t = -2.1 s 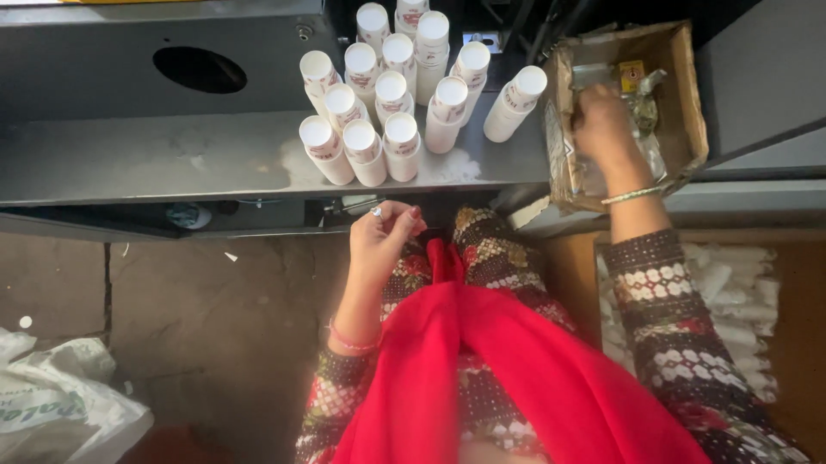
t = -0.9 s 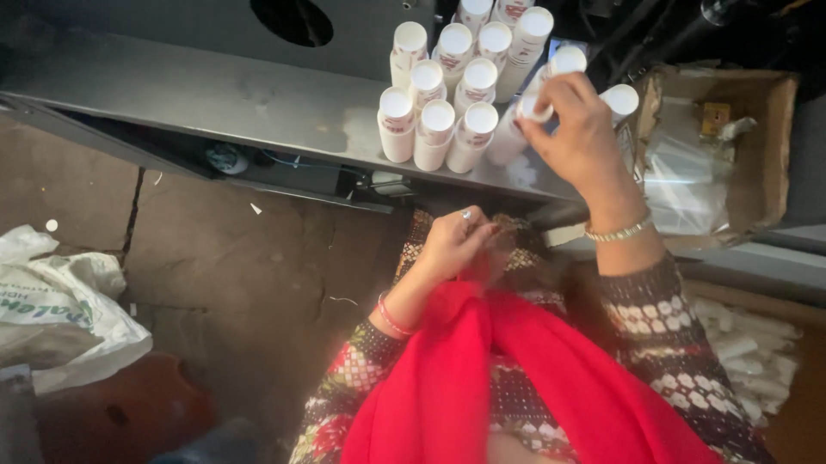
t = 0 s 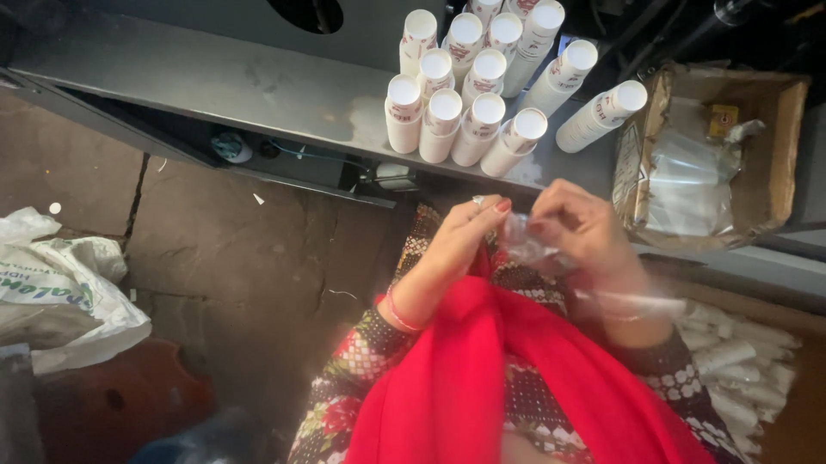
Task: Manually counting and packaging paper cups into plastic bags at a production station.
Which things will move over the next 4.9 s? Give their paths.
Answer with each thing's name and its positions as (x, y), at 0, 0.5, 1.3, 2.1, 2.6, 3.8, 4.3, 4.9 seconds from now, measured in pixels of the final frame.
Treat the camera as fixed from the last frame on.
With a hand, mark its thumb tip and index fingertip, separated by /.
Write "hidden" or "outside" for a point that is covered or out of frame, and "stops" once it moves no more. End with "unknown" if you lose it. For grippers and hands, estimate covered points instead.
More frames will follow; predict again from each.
stack of white paper cups: (514, 142) (514, 142) (514, 142) (525, 222) (537, 260) hidden hidden hidden
clear plastic bag: (542, 251) (557, 174) (590, 133) (523, 225) (520, 253) hidden hidden hidden
stack of white paper cups: (561, 79) (561, 79) (561, 79) (561, 79) (561, 79) (561, 79) (561, 79) (511, 150)
clear plastic bag: hidden hidden hidden hidden hidden (641, 193) (525, 231) (521, 263)
left hand: (504, 207)/(507, 225) (515, 168)/(521, 164) (501, 167)/(504, 180) (489, 185)/(490, 191) (530, 238)/(524, 217) (520, 184)/(522, 182) (497, 185)/(502, 182) (522, 263)/(519, 247)
right hand: (535, 216)/(535, 222) (573, 130)/(573, 130) (562, 128)/(564, 118) (525, 171)/(520, 163) (579, 169)/(587, 170) (683, 148)/(664, 150) (571, 225)/(554, 224) (522, 154)/(542, 132)

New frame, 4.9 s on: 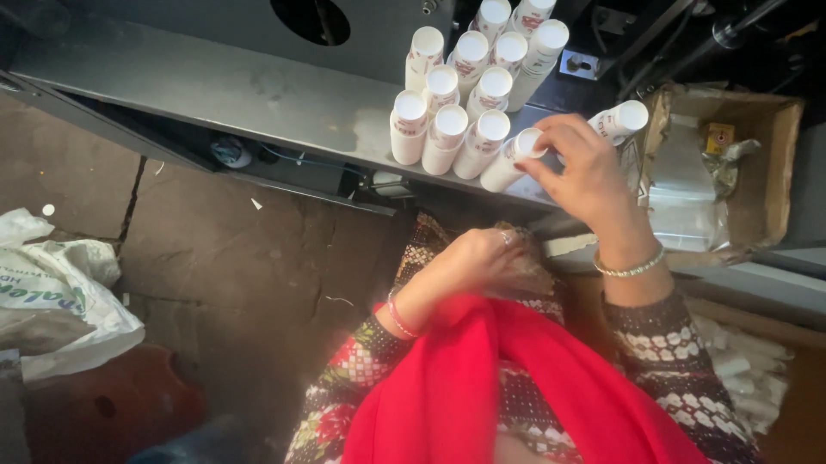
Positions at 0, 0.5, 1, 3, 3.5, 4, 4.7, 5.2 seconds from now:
clear plastic bag: (523, 271) (530, 251) (538, 266) hidden hidden hidden hidden hidden
stack of white paper cups: hidden hidden hidden hidden hidden hidden (591, 129) (560, 124)
left hand: (523, 271)/(520, 255) (502, 216)/(508, 200) (533, 259)/(520, 260) (568, 135)/(554, 135) (560, 135)/(547, 138) (565, 123)/(559, 123) (491, 184)/(472, 162) (494, 176)/(485, 171)
right hand: (524, 164)/(544, 143) (545, 234)/(541, 233) (516, 205)/(518, 206) outside unknown

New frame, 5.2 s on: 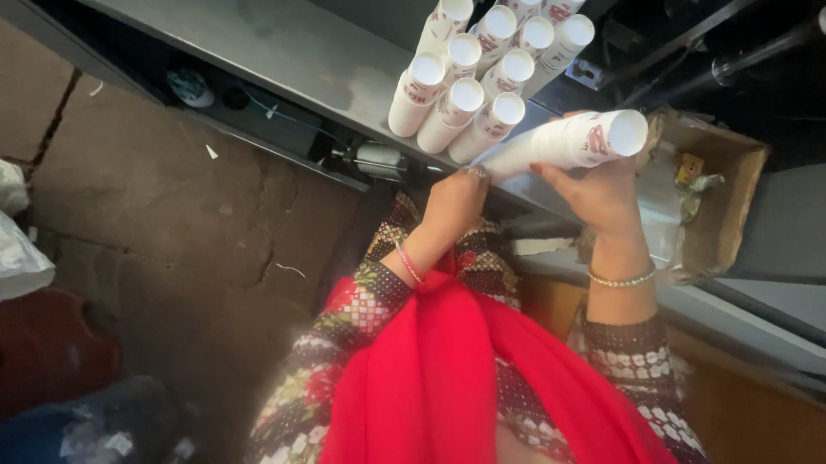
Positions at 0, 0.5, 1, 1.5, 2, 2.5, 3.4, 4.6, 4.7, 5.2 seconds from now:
stack of white paper cups: (565, 143) (555, 136) (594, 133) (623, 139) (549, 131) (538, 132) (584, 99) stops
stack of white paper cups: hidden hidden (516, 148) (558, 98) stops
stack of white paper cups: hidden hidden hidden hidden hidden hidden (578, 128) (597, 122) stops
left hand: (490, 181)/(481, 174) (515, 168)/(498, 192) (517, 167)/(505, 186) (509, 185)/(503, 181) (498, 170)/(482, 180) (513, 168)/(497, 194) (458, 165)/(452, 171) (460, 167)/(454, 173) (461, 170)/(455, 176) (476, 185)/(469, 185)
right hand: (531, 171)/(563, 125) (533, 166)/(570, 122) (553, 155)/(591, 120) (592, 163)/(628, 134) (522, 165)/(548, 132) (518, 165)/(541, 132) (584, 143)/(597, 135) (490, 131)/(510, 114) (509, 132)/(528, 116) (647, 190)/(650, 180)

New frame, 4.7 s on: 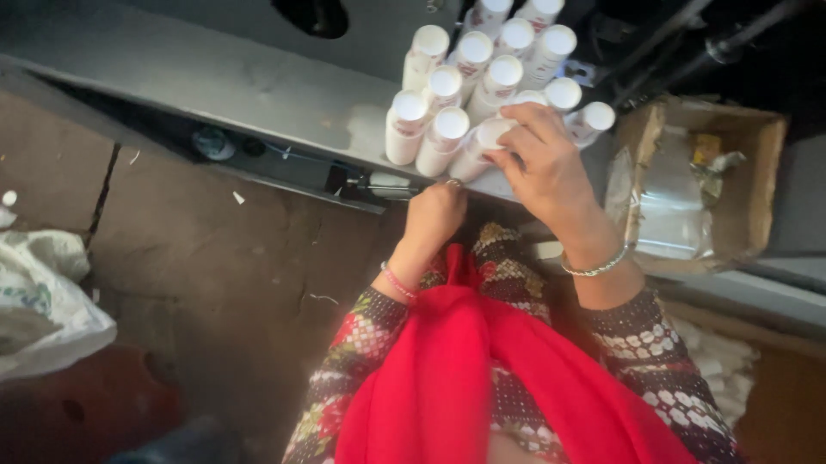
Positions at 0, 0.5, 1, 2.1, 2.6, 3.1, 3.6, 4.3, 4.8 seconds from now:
stack of white paper cups: (529, 103) (529, 103) (529, 103) (529, 103) (529, 103) (529, 103) (517, 176) (563, 264) (712, 319)
clear plastic bag: hidden hidden (589, 197) hidden (543, 255) (551, 249) (573, 142) (532, 240) (664, 312)
left hand: (460, 189)/(456, 195) (476, 202)/(470, 203) (533, 196)/(531, 188) (480, 198)/(479, 197) (501, 212)/(507, 200) (526, 239)/(514, 239) (477, 177)/(479, 176) (521, 221)/(526, 208) (543, 233)/(542, 226)
right hand: (493, 153)/(508, 136) (657, 178)/(659, 167) (639, 205)/(637, 202) (555, 174)/(568, 162) (539, 232)/(530, 237) (516, 204)/(519, 204) (522, 176)/(520, 159) (570, 204)/(568, 194) (636, 278)/(643, 279)

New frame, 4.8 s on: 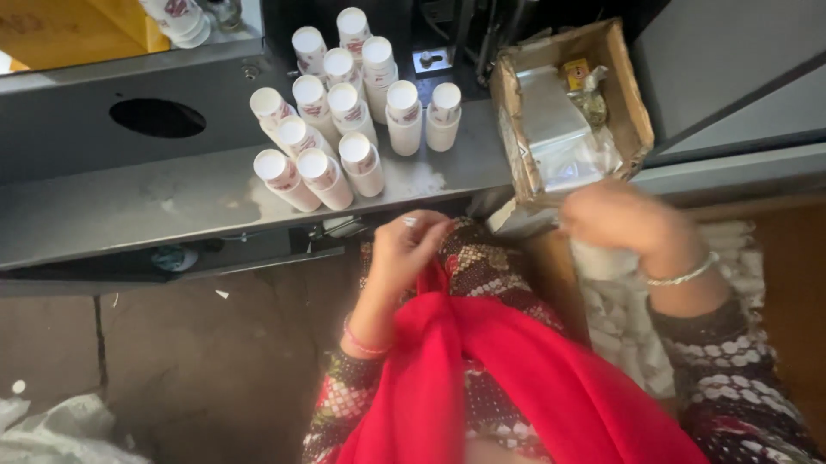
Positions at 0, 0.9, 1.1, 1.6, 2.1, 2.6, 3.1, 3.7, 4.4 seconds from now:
stack of white paper cups: (404, 117) (404, 117) (404, 117) (398, 131) (374, 175) (374, 175) (374, 175) (418, 194) (433, 295)
clear plastic bag: hidden (532, 137) (498, 219) (448, 264) (460, 260) (432, 259) (453, 235) (411, 186) (435, 271)
left hand: (451, 231)/(451, 224) (442, 208)/(447, 208) (451, 204)/(456, 196) (418, 232)/(416, 242) (434, 258)/(432, 241) (401, 237)/(404, 232) (440, 249)/(435, 242) (395, 213)/(397, 212) (447, 262)/(444, 233)
right hand: (564, 232)/(571, 230) (552, 134)/(546, 135) (514, 211)/(507, 209) (403, 130)/(413, 113) (415, 180)/(410, 160) (440, 214)/(437, 225) (421, 194)/(427, 195) (415, 195)/(419, 178) (436, 203)/(440, 196)

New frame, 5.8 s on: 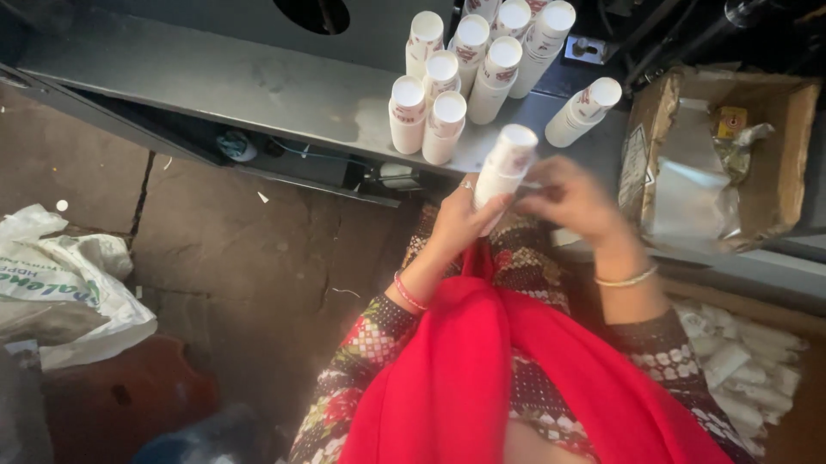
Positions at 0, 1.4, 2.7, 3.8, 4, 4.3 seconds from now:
stack of white paper cups: (505, 171) (547, 200) (554, 206) (590, 213) (612, 207) (612, 209)
left hand: (506, 195)/(493, 183) (521, 231)/(503, 188) (519, 231)/(499, 185) (525, 237)/(517, 192) (519, 233)/(521, 189) (530, 239)/(520, 185)
right hand: (518, 210)/(519, 177) (561, 213)/(573, 167) (566, 218)/(574, 168) (564, 229)/(594, 181) (583, 224)/(616, 172) (585, 227)/(613, 175)

